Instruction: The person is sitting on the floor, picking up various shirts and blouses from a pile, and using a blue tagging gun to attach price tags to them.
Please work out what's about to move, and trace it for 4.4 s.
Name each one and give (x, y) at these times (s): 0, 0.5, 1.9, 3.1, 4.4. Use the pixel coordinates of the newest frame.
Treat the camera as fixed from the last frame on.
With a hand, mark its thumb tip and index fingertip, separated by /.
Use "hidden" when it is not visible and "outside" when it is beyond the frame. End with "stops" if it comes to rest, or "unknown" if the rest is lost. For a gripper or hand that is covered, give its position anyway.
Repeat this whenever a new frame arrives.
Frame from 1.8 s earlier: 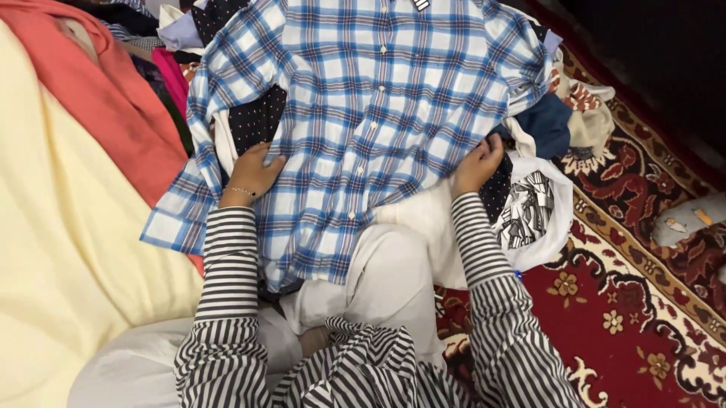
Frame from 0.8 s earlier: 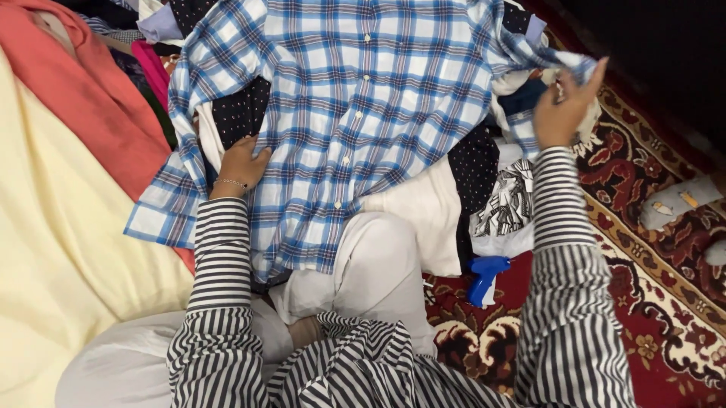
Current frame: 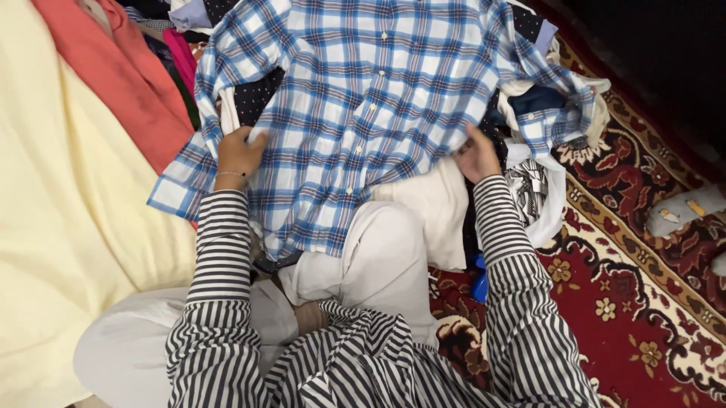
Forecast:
blue plaid shirt: (374, 96) (369, 109) (368, 129) (375, 97) (381, 109)
left hand: (265, 135)/(260, 138) (241, 145)/(238, 163) (255, 202)/(256, 182) (362, 171)/(348, 146) (294, 97)/(298, 74)
right hand: (468, 121)/(462, 119) (511, 117)/(489, 116) (475, 175)/(484, 170) (386, 157)/(387, 133) (389, 150)/(393, 127)

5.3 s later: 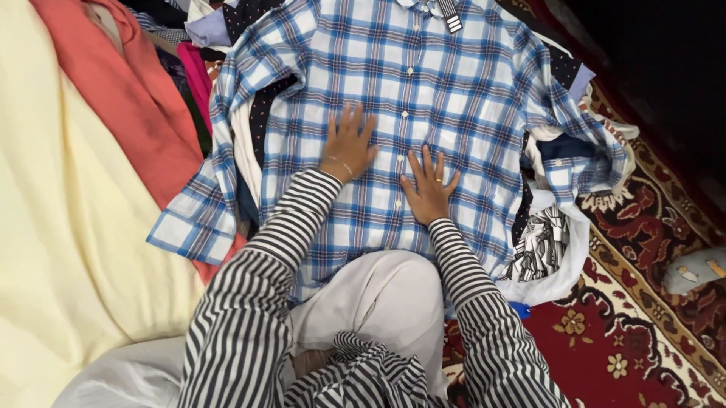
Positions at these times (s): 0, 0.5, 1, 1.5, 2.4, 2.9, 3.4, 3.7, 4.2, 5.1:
pale yellow dress: (70, 215) (70, 215) (70, 215) (70, 215) (64, 157) (60, 163) (71, 159) (76, 154) (71, 160) (70, 175)
left hand: (377, 145)/(372, 116) (322, 159)/(308, 131) (281, 197)/(268, 169) outside outside outside outside outside outside outside
right hand: (404, 177)/(410, 152) (402, 175)/(409, 149) (397, 154)/(399, 128) (215, 141)/(199, 108) (136, 114)/(160, 101) (190, 107)/(188, 95) (194, 116)/(195, 105) (218, 140)/(211, 101) (183, 145)/(181, 115) (199, 151)/(191, 130)

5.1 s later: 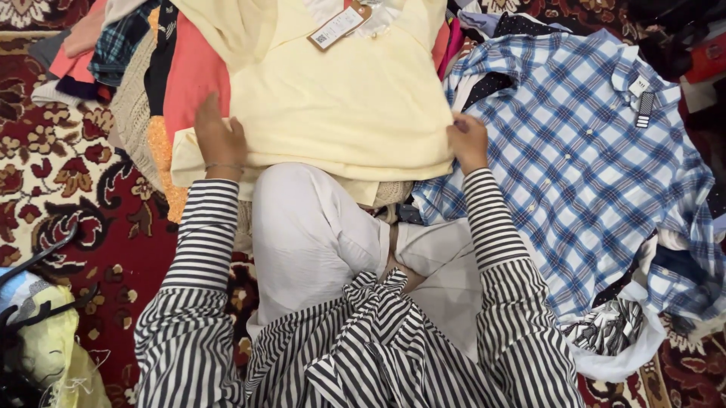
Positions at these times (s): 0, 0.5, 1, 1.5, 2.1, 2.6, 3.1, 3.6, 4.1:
pale yellow dress: (335, 96) (333, 108) (334, 119) (343, 129) (367, 143) (390, 157) (390, 181) (384, 215) (373, 255)
left hand: (234, 122)/(217, 94) (305, 144)/(313, 124) (306, 131)/(308, 127) (298, 160)/(299, 158) (360, 136)/(365, 132) (383, 171)/(401, 162) (342, 193)/(371, 181) (309, 253)/(338, 242) (327, 320)/(318, 306)
right hand: (447, 130)/(451, 115) (387, 144)/(387, 118) (404, 157)/(407, 143) (413, 168)/(415, 163) (480, 167)/(480, 163) (515, 198)/(507, 191) (497, 241)/(485, 227) (485, 286)/(460, 267) (447, 319)/(440, 303)

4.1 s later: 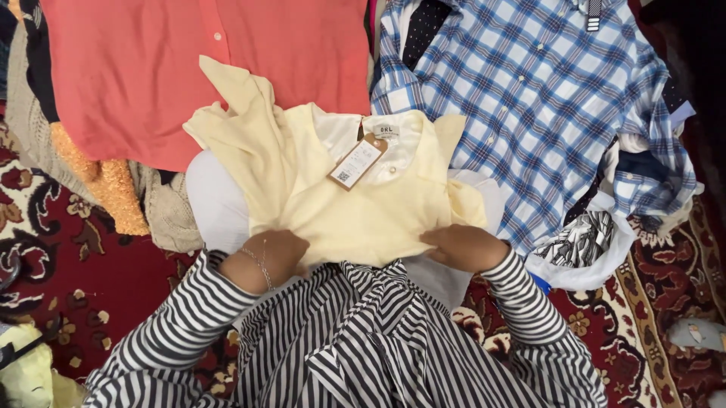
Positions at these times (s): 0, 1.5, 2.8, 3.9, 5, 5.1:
pale yellow dress: (346, 198) (341, 201) (343, 200) (342, 202) (306, 178) (306, 178)
left hand: (307, 269)/(297, 257) (364, 150)/(363, 134) (349, 120)/(357, 121) (366, 147)/(370, 123) (480, 212)/(497, 208) (493, 233)/(506, 230)
right hand: (427, 252)/(419, 238) (392, 137)/(393, 127) (397, 137)/(405, 114) (388, 158)/(389, 136) (514, 216)/(516, 200) (520, 239)/(522, 225)

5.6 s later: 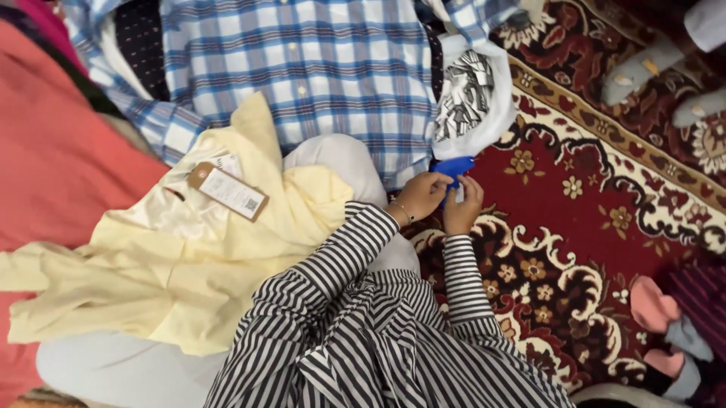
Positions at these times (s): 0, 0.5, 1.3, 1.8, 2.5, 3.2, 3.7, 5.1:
blue tagging gun: (454, 170) (457, 170) (483, 181) (480, 129) (482, 151) (475, 163) (474, 163) (395, 111)
white plastic bag of tags: (470, 96) (470, 96) (474, 91) (471, 88) (469, 109) (466, 120) (467, 119) (460, 118)
left hand: (441, 188)/(450, 183) (436, 177)/(444, 174) (433, 153)/(442, 133) (430, 156)/(437, 134) (428, 153)/(431, 152) (429, 154)/(429, 153) (443, 163)/(432, 158) (333, 70)/(336, 49)
right hand: (453, 190)/(459, 177) (439, 182)/(473, 168) (469, 173)/(486, 168) (470, 128)/(482, 123) (469, 148)/(491, 139) (461, 164)/(484, 150) (460, 164)/(479, 152) (377, 120)/(374, 106)

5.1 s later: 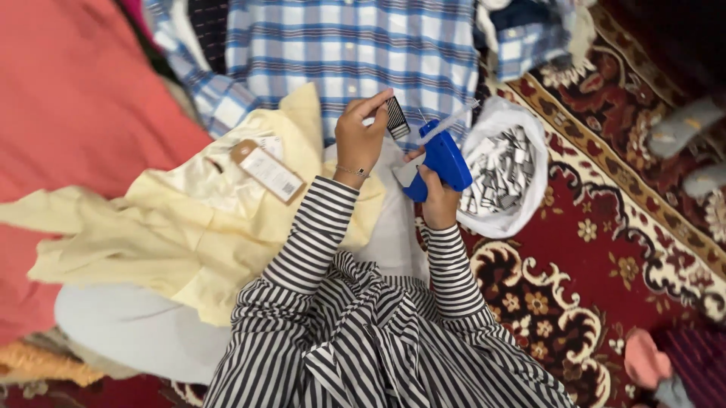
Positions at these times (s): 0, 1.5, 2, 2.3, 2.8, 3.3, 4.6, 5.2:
pale yellow dress: (210, 221) (210, 221) (210, 221) (210, 221) (226, 226) (236, 221) (229, 220) (218, 229)
blue tagging gun: (439, 161) (272, 196) (291, 186) (301, 177) (317, 144) (313, 156) (303, 186) (295, 188)
black-and-white striped tag: (396, 118) (211, 199) (236, 189) (264, 185) (275, 150) (274, 165) (268, 196) (259, 200)
left hand: (383, 110)/(389, 90) (211, 199)/(204, 183) (234, 192)/(234, 178) (213, 173)/(226, 163) (232, 175)/(240, 155) (245, 168)/(241, 149) (219, 159)/(221, 154) (232, 168)/(212, 156)
right hand: (419, 166)/(419, 151) (259, 214)/(258, 187) (291, 204)/(288, 177) (305, 186)/(295, 166) (318, 152)/(298, 124) (311, 165)/(292, 141) (302, 193)/(281, 176) (296, 199)/(275, 182)

